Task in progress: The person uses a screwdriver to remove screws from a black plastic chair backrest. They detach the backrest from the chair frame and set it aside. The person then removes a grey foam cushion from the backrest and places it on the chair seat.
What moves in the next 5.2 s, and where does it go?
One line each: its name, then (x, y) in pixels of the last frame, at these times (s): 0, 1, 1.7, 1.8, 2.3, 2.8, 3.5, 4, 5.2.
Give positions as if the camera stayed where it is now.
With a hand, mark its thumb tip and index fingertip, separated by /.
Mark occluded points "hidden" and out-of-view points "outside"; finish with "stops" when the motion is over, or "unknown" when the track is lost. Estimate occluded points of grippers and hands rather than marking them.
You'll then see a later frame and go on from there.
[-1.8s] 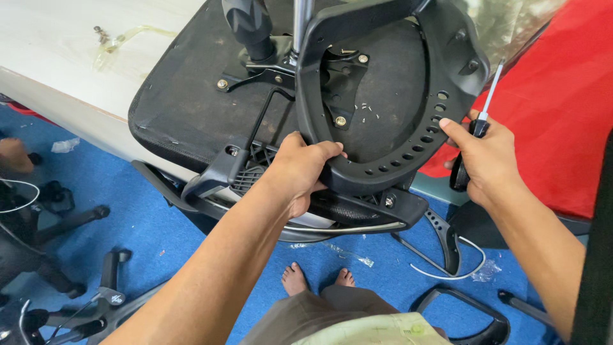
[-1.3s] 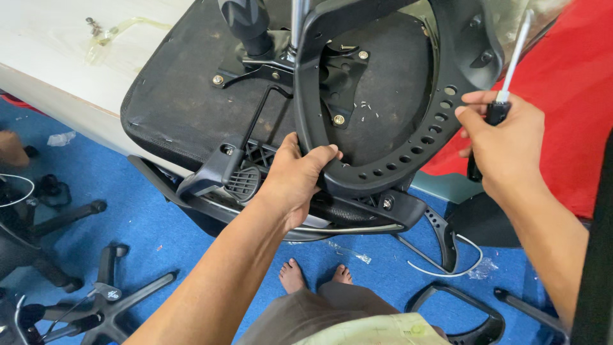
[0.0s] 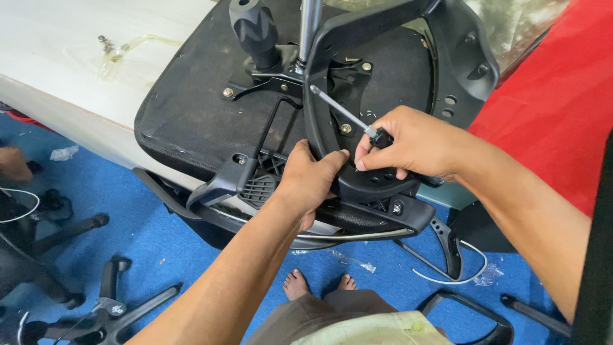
black-handled screwdriver: (377, 137) (372, 141) (410, 144) (423, 135) (433, 110) (445, 108) (438, 111) (415, 100) (410, 97)
right hand: (359, 168)/(362, 167) (355, 173)/(360, 168) (409, 168)/(380, 139) (429, 158)/(402, 119) (463, 104)/(471, 77) (486, 66)/(498, 37) (476, 67)/(483, 37) (443, 52)/(438, 13) (442, 76)/(447, 2)

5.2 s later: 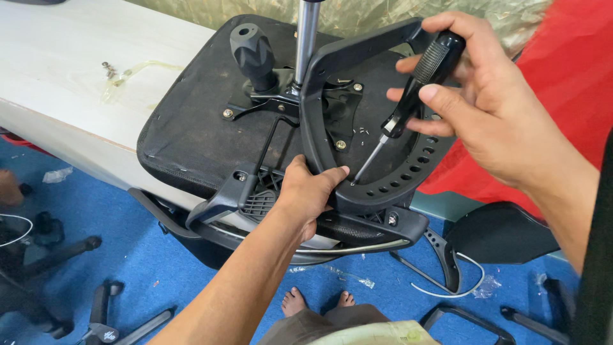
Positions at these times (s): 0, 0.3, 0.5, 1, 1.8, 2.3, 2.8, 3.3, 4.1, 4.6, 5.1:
black-handled screwdriver: (402, 112) (406, 115) (412, 110) (418, 117) (415, 119) (415, 120) (418, 121) (412, 120) (403, 116) stops
left hand: (346, 168)/(328, 163) (345, 171)/(328, 165) (345, 170)/(343, 174) (344, 172)/(342, 172) (343, 173)/(340, 175) (345, 173)/(343, 176) (345, 173)/(342, 174) stops
right hand: (430, 94)/(431, 30) (430, 102)/(437, 38) (433, 93)/(444, 22) (436, 90)/(448, 31) (455, 88)/(455, 31) (443, 86)/(443, 38) (441, 86)/(446, 39) (449, 87)/(441, 30) (429, 74)/(427, 26) (453, 79)/(438, 42) (430, 85)/(430, 32)

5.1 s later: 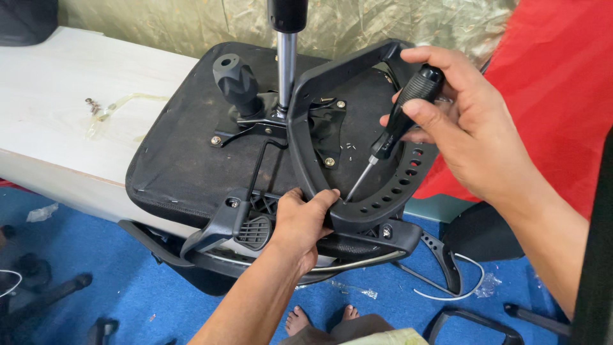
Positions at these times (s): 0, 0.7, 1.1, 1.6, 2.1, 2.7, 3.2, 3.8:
right hand: (409, 106)/(403, 58) (413, 102)/(403, 58) (418, 104)/(410, 61) (409, 109)/(406, 63) (410, 116)/(415, 70) (420, 116)/(418, 68) (413, 122)/(414, 63) (407, 122)/(403, 62)

